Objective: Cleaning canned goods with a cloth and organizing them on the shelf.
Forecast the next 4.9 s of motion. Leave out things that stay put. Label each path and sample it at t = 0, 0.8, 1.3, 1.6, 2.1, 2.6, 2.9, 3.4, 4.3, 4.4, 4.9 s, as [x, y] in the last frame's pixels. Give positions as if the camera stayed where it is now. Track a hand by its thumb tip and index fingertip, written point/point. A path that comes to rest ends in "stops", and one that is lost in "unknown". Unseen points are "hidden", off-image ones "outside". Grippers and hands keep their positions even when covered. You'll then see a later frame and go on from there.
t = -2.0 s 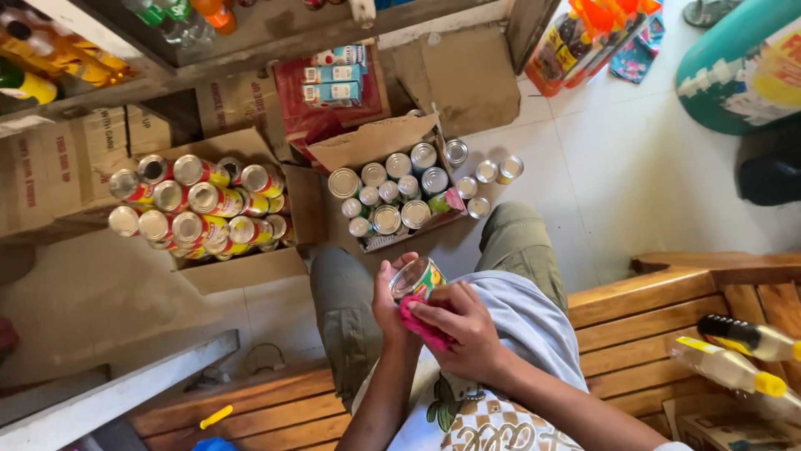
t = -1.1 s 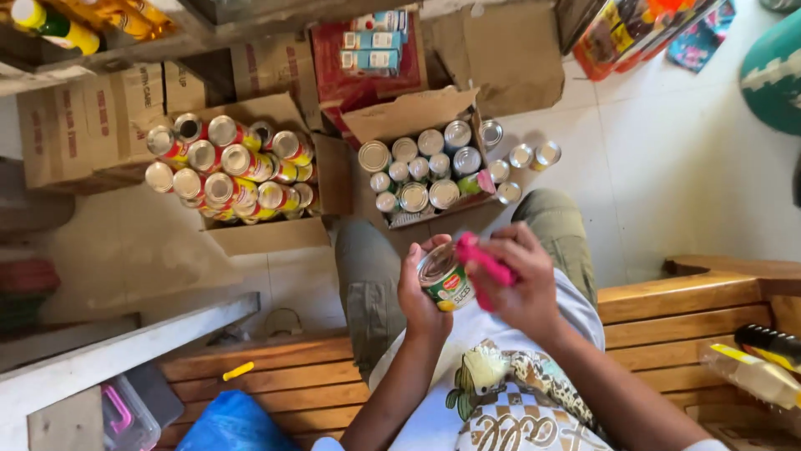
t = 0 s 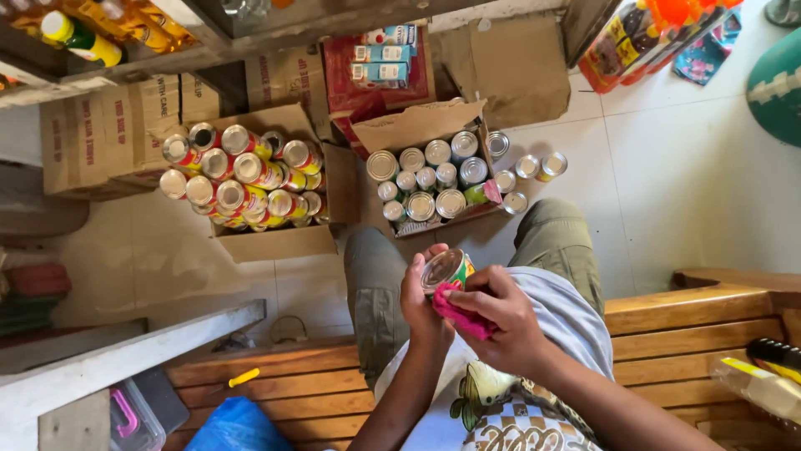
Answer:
short can with green pineapple label: [448, 273] [449, 288] [440, 297] [426, 293] [423, 292] [422, 296] [440, 302] [430, 298] [445, 289] [449, 287] [444, 292]
pink cloth: [462, 312] [490, 277] [477, 288] [448, 305] [449, 309] [454, 296] [478, 290] [463, 303] [481, 279] [485, 278] [470, 292]
left hand: [417, 263]/[439, 251] [379, 270]/[442, 249] [396, 265]/[437, 258] [394, 266]/[428, 261] [387, 264]/[423, 260] [385, 268]/[422, 262] [398, 271]/[438, 265] [394, 267]/[433, 265] [379, 259]/[443, 247] [380, 264]/[444, 249] [410, 259]/[442, 260]
right hand: [451, 322]/[446, 296] [475, 257]/[468, 244] [465, 282]/[472, 269] [443, 320]/[439, 293] [433, 309]/[440, 297] [436, 289]/[447, 279] [461, 280]/[469, 278] [444, 300]/[455, 294] [469, 263]/[465, 251] [470, 261]/[467, 249] [469, 263]/[467, 268]

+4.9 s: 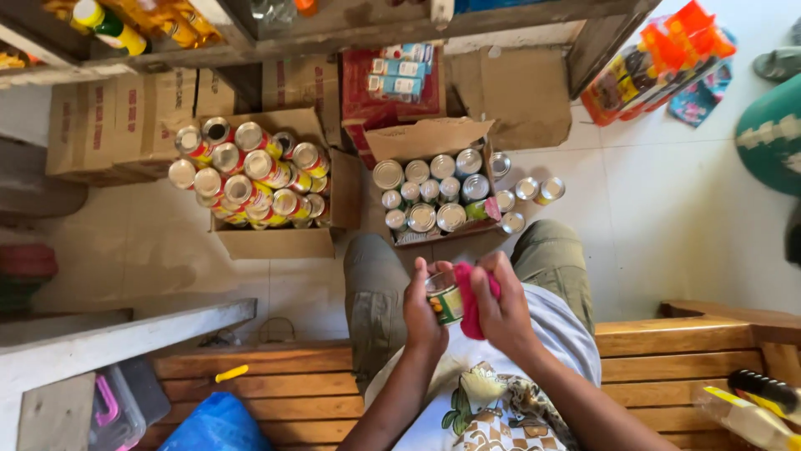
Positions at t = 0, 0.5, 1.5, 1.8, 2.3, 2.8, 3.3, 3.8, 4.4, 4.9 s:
short can with green pineapple label: [444, 298] [440, 291] [441, 292] [432, 287] [447, 285] [438, 284] [432, 278] [434, 273] [442, 283] [443, 282]
pink cloth: [472, 298] [465, 298] [472, 280] [458, 304] [482, 283] [461, 290] [454, 286] [446, 292] [468, 281] [467, 284]
left hand: [415, 262]/[445, 267] [416, 261]/[440, 264] [404, 259]/[438, 262] [402, 261]/[431, 259] [388, 251]/[435, 244] [410, 253]/[435, 252] [410, 253]/[430, 250] [410, 248]/[431, 249] [416, 251]/[442, 251] [419, 251]/[444, 251]
right hand: [473, 270]/[470, 275] [458, 280]/[465, 283] [464, 261]/[470, 262] [452, 295]/[460, 287] [477, 247]/[472, 251] [454, 272]/[464, 268] [441, 276]/[453, 269] [433, 292]/[436, 285] [457, 273]/[463, 273] [452, 271]/[464, 271]

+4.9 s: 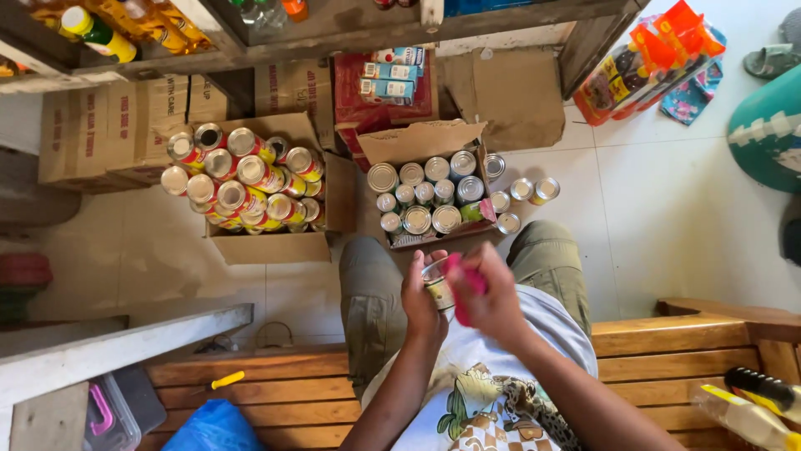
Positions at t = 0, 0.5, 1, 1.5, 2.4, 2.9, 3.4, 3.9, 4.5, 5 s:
short can with green pineapple label: [439, 284] [445, 284] [449, 284] [430, 273] [433, 267] [427, 272] [435, 269] [439, 268] [440, 278] [437, 277]
pink cloth: [463, 286] [474, 276] [487, 280] [449, 289] [466, 278] [452, 281] [448, 294] [447, 299] [466, 270] [459, 274]
left hand: [415, 253]/[440, 252] [417, 252]/[442, 249] [396, 256]/[443, 253] [407, 259]/[425, 250] [407, 252]/[429, 246] [402, 253]/[421, 243] [409, 257]/[432, 250] [413, 258]/[433, 250] [414, 255]/[437, 250] [411, 254]/[430, 250]
right hand: [448, 273]/[460, 273] [463, 258]/[467, 257] [484, 241]/[480, 245] [434, 291]/[450, 281] [458, 265]/[465, 248] [444, 284]/[442, 259] [444, 297]/[445, 274] [444, 307]/[442, 280] [459, 256]/[460, 247] [454, 265]/[455, 254]

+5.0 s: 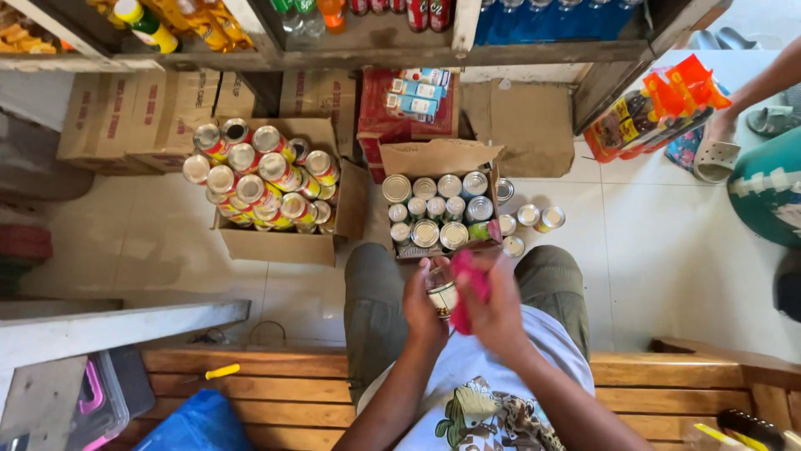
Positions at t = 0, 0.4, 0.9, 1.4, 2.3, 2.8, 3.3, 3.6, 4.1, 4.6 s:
pink cloth: [467, 286] [460, 298] [485, 287] [466, 284] [475, 289] [484, 307] [447, 317] [475, 293] [468, 297] [482, 299]
left hand: [418, 265]/[436, 262] [428, 260]/[444, 259] [398, 257]/[437, 253] [419, 263]/[433, 263] [408, 267]/[432, 267] [398, 269]/[444, 262] [419, 269]/[434, 269] [419, 272]/[439, 274] [412, 272]/[434, 274] [401, 279]/[436, 271]
right hand: [464, 276]/[465, 266] [445, 299]/[452, 279] [477, 263]/[477, 256] [459, 272]/[464, 262] [471, 276]/[471, 266] [479, 283]/[480, 273] [438, 325]/[433, 310] [465, 279]/[465, 270] [458, 295]/[456, 284] [481, 273]/[480, 265]

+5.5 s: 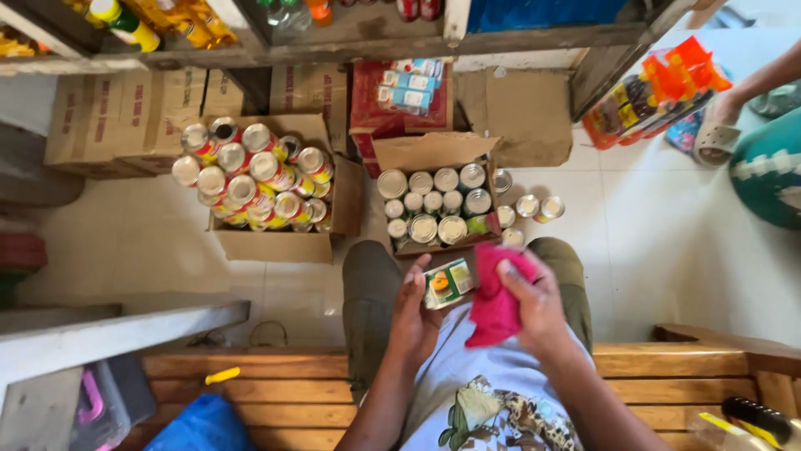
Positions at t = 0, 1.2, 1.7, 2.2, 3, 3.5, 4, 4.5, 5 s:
short can with green pineapple label: [447, 283] [438, 295] [442, 301] [439, 308] [433, 298] [441, 305] [438, 315] [450, 305] [450, 320]
pink cloth: [497, 294] [471, 294] [474, 295] [471, 308] [484, 317] [446, 329] [459, 308] [451, 335] [466, 311]
left hand: [416, 277]/[426, 257] [441, 297]/[424, 264] [451, 319]/[430, 261] [452, 337]/[424, 269] [456, 317]/[423, 270] [456, 322]/[433, 284] [457, 327]/[439, 284] [463, 328]/[444, 283] [467, 339]/[451, 286]
right hand: [499, 265]/[496, 251] [465, 266]/[460, 269] [466, 266]/[462, 265] [460, 276]/[456, 271] [468, 323]/[468, 292] [454, 347]/[433, 324] [459, 306]/[452, 291] [446, 341]/[437, 324] [458, 310]/[455, 294]

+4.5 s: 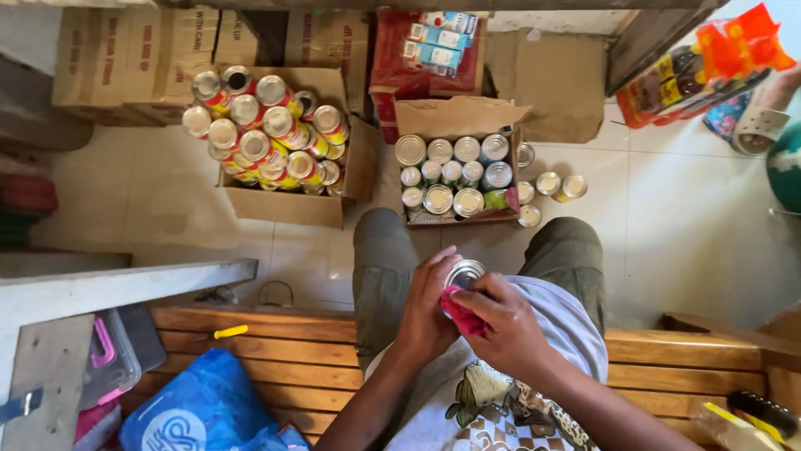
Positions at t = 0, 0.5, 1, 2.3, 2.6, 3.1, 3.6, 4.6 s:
short can with green pineapple label: [463, 282] [461, 297] [463, 293] [476, 281] [485, 280] [476, 295] [482, 282] [474, 293]
pink cloth: [462, 312] [479, 288] [491, 285] [486, 307] [499, 297] [497, 302] [480, 313] [511, 301]
left hand: [474, 306]/[458, 258] [476, 317]/[466, 262] [474, 306]/[460, 262] [479, 304]/[472, 255] [492, 310]/[490, 255] [487, 322]/[477, 265] [486, 315]/[481, 264] [490, 309]/[470, 261]
right hand: [456, 318]/[448, 301] [470, 287]/[469, 271] [485, 286]/[482, 274] [483, 314]/[474, 300] [486, 290]/[483, 278] [489, 305]/[488, 287] [471, 322]/[469, 299] [500, 302]/[499, 286]

